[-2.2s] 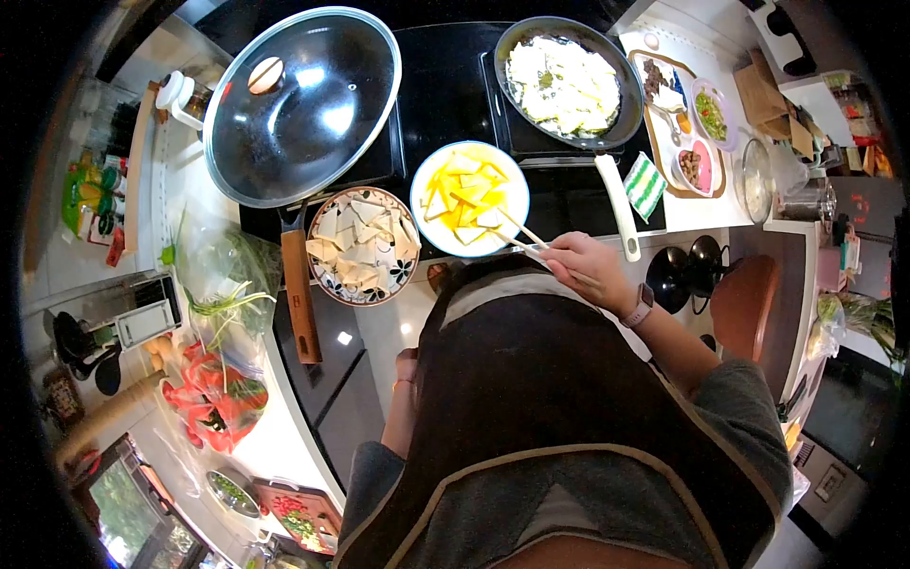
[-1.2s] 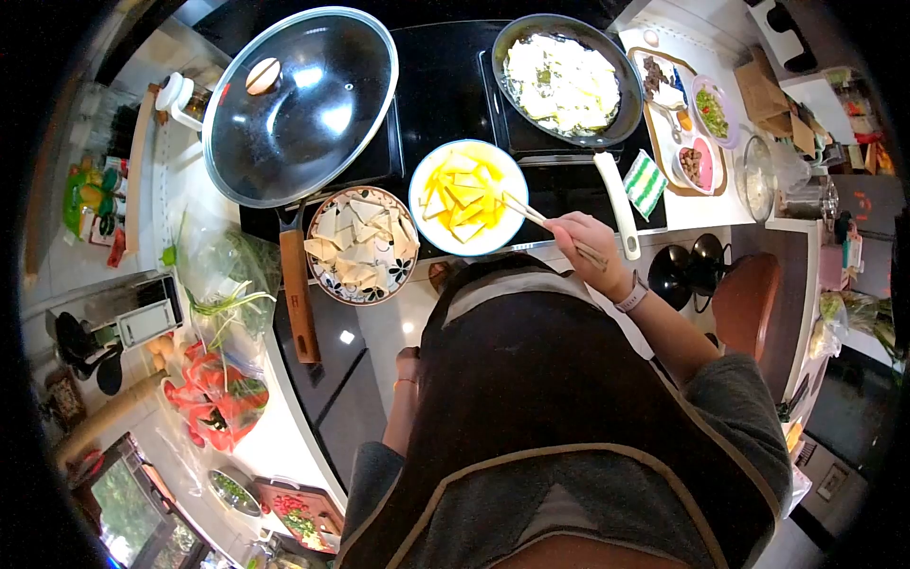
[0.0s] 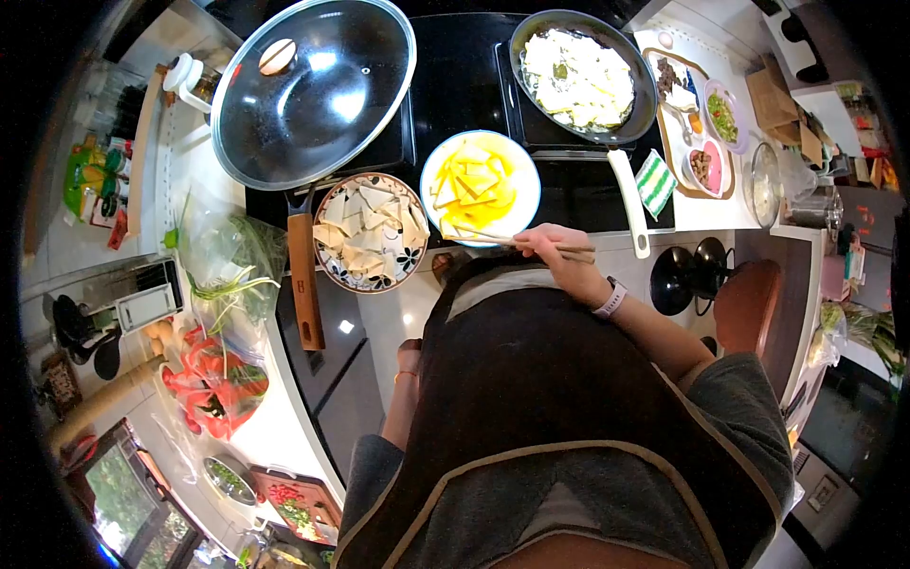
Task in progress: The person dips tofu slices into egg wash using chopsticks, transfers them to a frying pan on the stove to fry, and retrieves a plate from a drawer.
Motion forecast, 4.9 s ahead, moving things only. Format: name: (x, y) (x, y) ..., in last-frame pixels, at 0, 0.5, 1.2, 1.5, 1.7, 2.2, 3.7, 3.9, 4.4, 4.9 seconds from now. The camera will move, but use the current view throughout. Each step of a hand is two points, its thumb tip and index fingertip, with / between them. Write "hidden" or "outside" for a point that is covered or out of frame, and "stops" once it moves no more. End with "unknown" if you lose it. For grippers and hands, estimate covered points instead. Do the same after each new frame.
pair of wooden chopsticks: (523, 243) (540, 240) (531, 238) (520, 250) (533, 233) (528, 245) (494, 187) (481, 192) (500, 197) (527, 203)
egg-coated tofu slice: (454, 228) (476, 226) (454, 222) (449, 231) (456, 216) hidden hidden hidden hidden hidden
right hand: (529, 244)/(520, 240) (548, 236)/(538, 237) (540, 230)/(523, 237) (530, 249)/(519, 248) (549, 225)/(533, 228) (541, 235)/(525, 231) (514, 170)/(492, 178) (491, 180)/(477, 184) (510, 191)/(498, 192) (526, 200)/(518, 194)

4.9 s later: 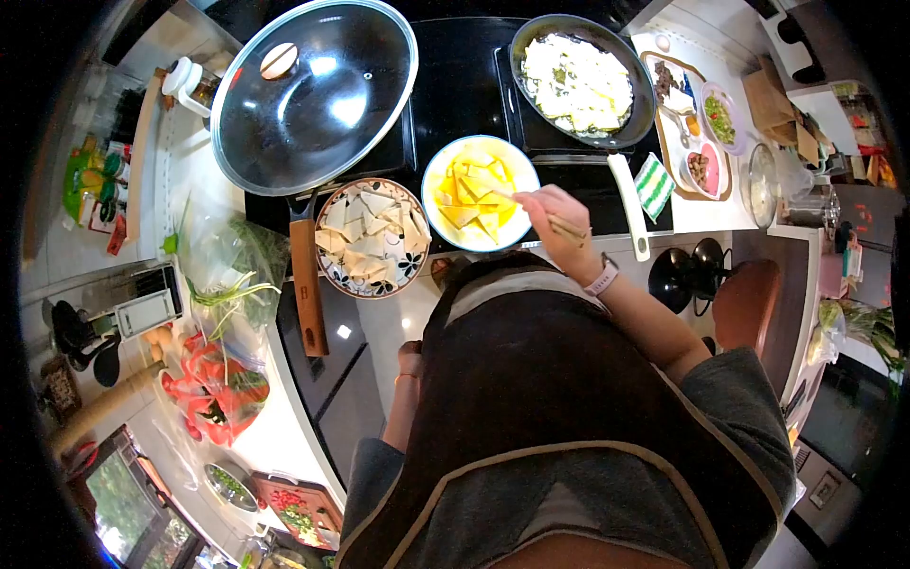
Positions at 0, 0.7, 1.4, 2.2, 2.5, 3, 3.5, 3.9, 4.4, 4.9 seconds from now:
pair of wooden chopsticks: (529, 208) (525, 183) (519, 208) (540, 212) (561, 192) (540, 235) (560, 207) (559, 215) (562, 213) (549, 214)
left hand: (429, 344)/(426, 348) (430, 350)/(430, 353) (434, 347)/(429, 349) (427, 346)/(428, 348) (429, 352)/(427, 353) (431, 346)/(428, 348) (425, 354)/(425, 353) (426, 323)/(427, 323) outside outside
right hand: (528, 205)/(520, 199) (533, 204)/(527, 187) (515, 229)/(520, 215) (548, 224)/(544, 215) (572, 191)/(560, 185) (553, 241)/(545, 237) (567, 212)/(558, 209) (570, 217)/(560, 215) (570, 212)/(564, 211) (558, 218)/(549, 213)

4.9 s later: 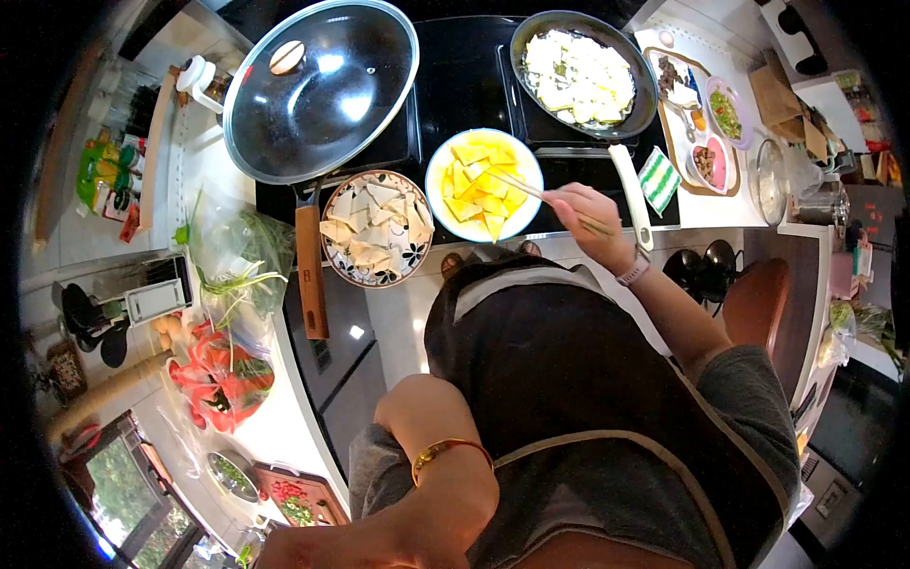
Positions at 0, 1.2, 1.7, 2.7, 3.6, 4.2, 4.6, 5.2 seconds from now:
pair of wooden chopsticks: (547, 201) (554, 205) (539, 186) (661, 97) (662, 136) (676, 143) (674, 146) (690, 143)
blue-rimmed bowl of egg wash: (483, 185) (483, 185) (483, 185) (483, 185) (546, 159) (533, 132) (516, 136) (551, 129)
egg-coated tofu slice: hidden hidden (494, 149) (631, 89) hidden hidden hidden hidden
egg-coated tofu slice: hidden hidden hidden hidden (584, 97) (630, 101) (633, 107) hidden
left hand: outside (467, 248)/(460, 241) (471, 231)/(465, 219) (452, 270)/(460, 271) (496, 200)/(502, 184) (492, 172)/(495, 155) (474, 179)/(474, 161) (505, 168)/(510, 150)
right hand: (556, 204)/(548, 200) (559, 203)/(559, 207) (542, 197)/(540, 194) (675, 86)/(669, 100) (680, 141)/(663, 136) (691, 141)/(676, 137) (682, 146)/(672, 143) (704, 145)/(688, 138)

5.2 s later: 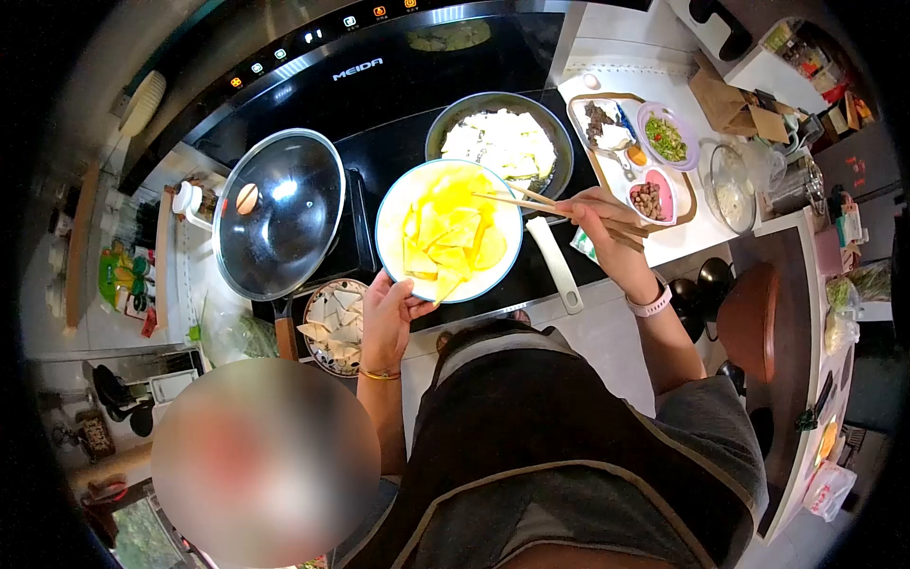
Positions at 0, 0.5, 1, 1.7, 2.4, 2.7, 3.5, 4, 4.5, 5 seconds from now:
pair of wooden chopsticks: (562, 212) (575, 202) (575, 206) (550, 208) (564, 199) (550, 243) (587, 217) (571, 203) (584, 216) (575, 211)
blue-rimmed bowl of egg wash: (448, 232) (452, 227) (449, 226) (406, 251) (421, 247) (442, 235) (448, 198) (426, 213) (436, 209) (469, 180)
egg-coated tofu slice: (475, 193) (488, 181) (493, 178) (502, 194) (486, 195) hidden hidden hidden hidden hidden
egg-coated tofu slice: hidden hidden hidden hidden hidden (465, 242) (513, 180) (513, 187) hidden hidden
egg-coated tofu slice: hidden hidden hidden hidden hidden hidden hidden hidden (450, 258) (479, 236)
left hand: (408, 278)/(414, 260) (412, 276)/(417, 256) (415, 276)/(417, 256) (380, 303)/(381, 286) (388, 299)/(391, 282) (403, 283)/(406, 264) (429, 251)/(426, 233) (410, 264)/(406, 249) (418, 262)/(417, 245) (440, 229)/(445, 213)
right hand: (576, 209)/(561, 207) (591, 198)/(576, 199) (596, 206)/(583, 200) (556, 200)/(548, 203) (588, 189)/(570, 194) (559, 241)/(550, 242) (600, 213)/(589, 208) (590, 193)/(577, 199) (598, 205)/(579, 209) (594, 196)/(577, 207)

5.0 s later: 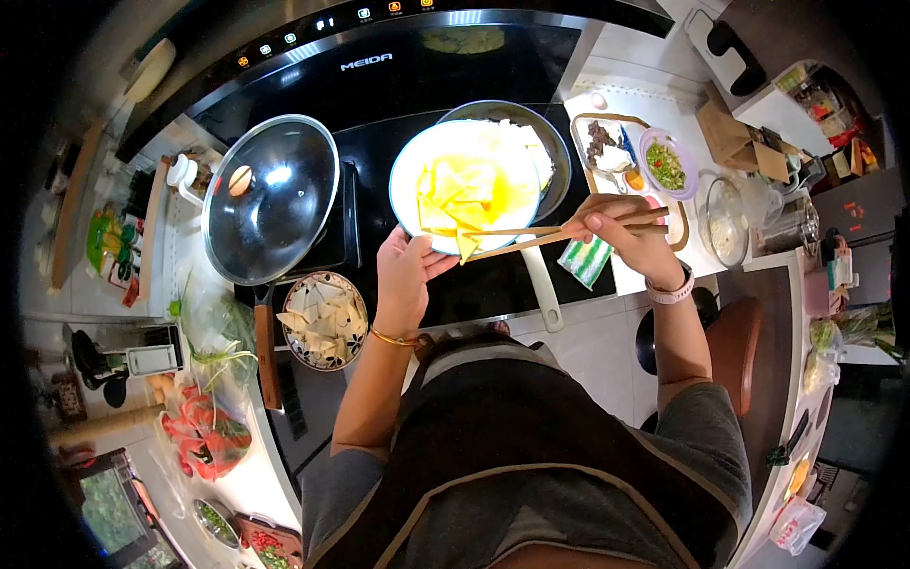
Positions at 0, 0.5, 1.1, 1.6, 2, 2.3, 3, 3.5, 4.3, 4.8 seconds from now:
pair of wooden chopsticks: (566, 232) (597, 195) (580, 225) (583, 206) (534, 157) (558, 153) (572, 164) (526, 277) (535, 283) (539, 303)
blue-rimmed bowl of egg wash: (464, 188) (464, 178) (405, 203) (400, 270) (417, 296) (418, 295) (419, 292) (446, 270) (457, 244) (453, 238)
egg-coated tofu slice: (466, 245) (491, 199) (529, 201) (525, 201) hidden hidden hidden hidden hidden hidden
egg-coated tofu slice: hidden hidden hidden hidden hidden hidden hidden (411, 294) (432, 291) (450, 298)
left hand: (429, 234)/(436, 218) (432, 223)/(436, 206) (381, 251)/(379, 235) (375, 319)/(375, 303) (398, 340)/(397, 325) (399, 337)/(396, 321) (389, 338)/(390, 319) (400, 313)/(407, 297) (403, 287)/(414, 270) (402, 280)/(411, 266)
right hand: (587, 218)/(568, 227) (635, 178)/(606, 188) (581, 224)/(583, 228) (587, 193)/(580, 202) (534, 149)/(530, 152) (556, 141)/(557, 152) (572, 154)/(572, 164) (537, 276)/(522, 272) (567, 257)/(541, 274) (564, 308)/(549, 300)

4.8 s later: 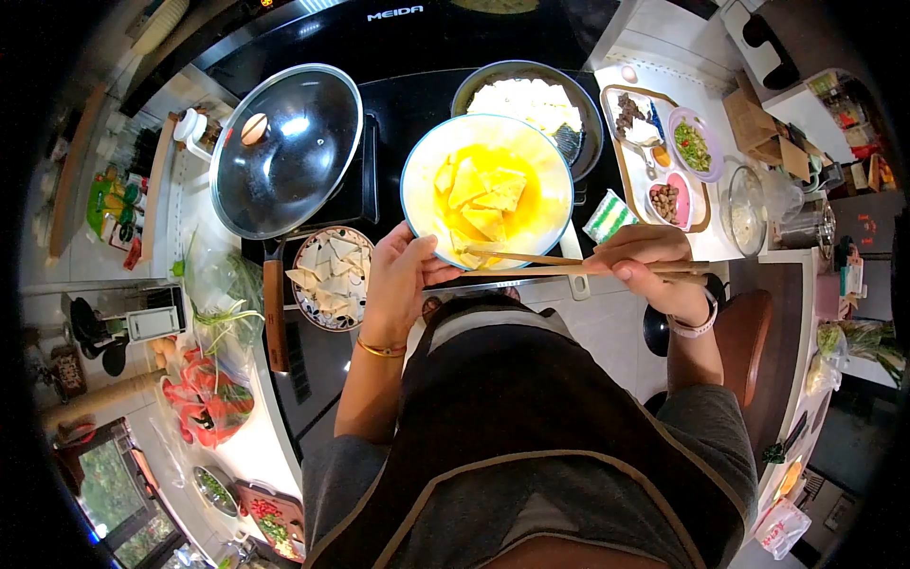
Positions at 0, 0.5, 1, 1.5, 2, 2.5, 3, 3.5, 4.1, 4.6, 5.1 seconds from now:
pair of wooden chopsticks: (586, 265) (603, 241) (611, 236) (600, 219) (639, 164) (630, 173) (602, 158) (613, 157) (604, 108) (637, 161) (645, 220)
blue-rimmed bowl of egg wash: (486, 193) (489, 188) (498, 191) (503, 195) (477, 187) (434, 225) (433, 244) stops
egg-coated tofu slice: (481, 256) (489, 253) (497, 255) (501, 230) (546, 132) (570, 142) hidden hidden hidden hidden hidden
left hand: (432, 234)/(441, 220) (429, 229)/(439, 212) (437, 231)/(448, 215) (442, 238)/(451, 217) (430, 231)/(437, 215) (395, 275)/(397, 258) (414, 287)/(414, 273) (414, 330)/(415, 318) (436, 378)/(432, 380) (449, 403)/(451, 408) (445, 295)/(438, 287)
right hand: (612, 272)/(596, 262) (643, 222)/(613, 230) (653, 210)/(616, 227) (666, 190)/(629, 208) (696, 166)/(661, 168) (637, 165)/(625, 167) (614, 154)/(604, 154) (621, 151)/(613, 153) (599, 103)/(597, 105) (635, 157)/(635, 158) (659, 243)/(651, 236)

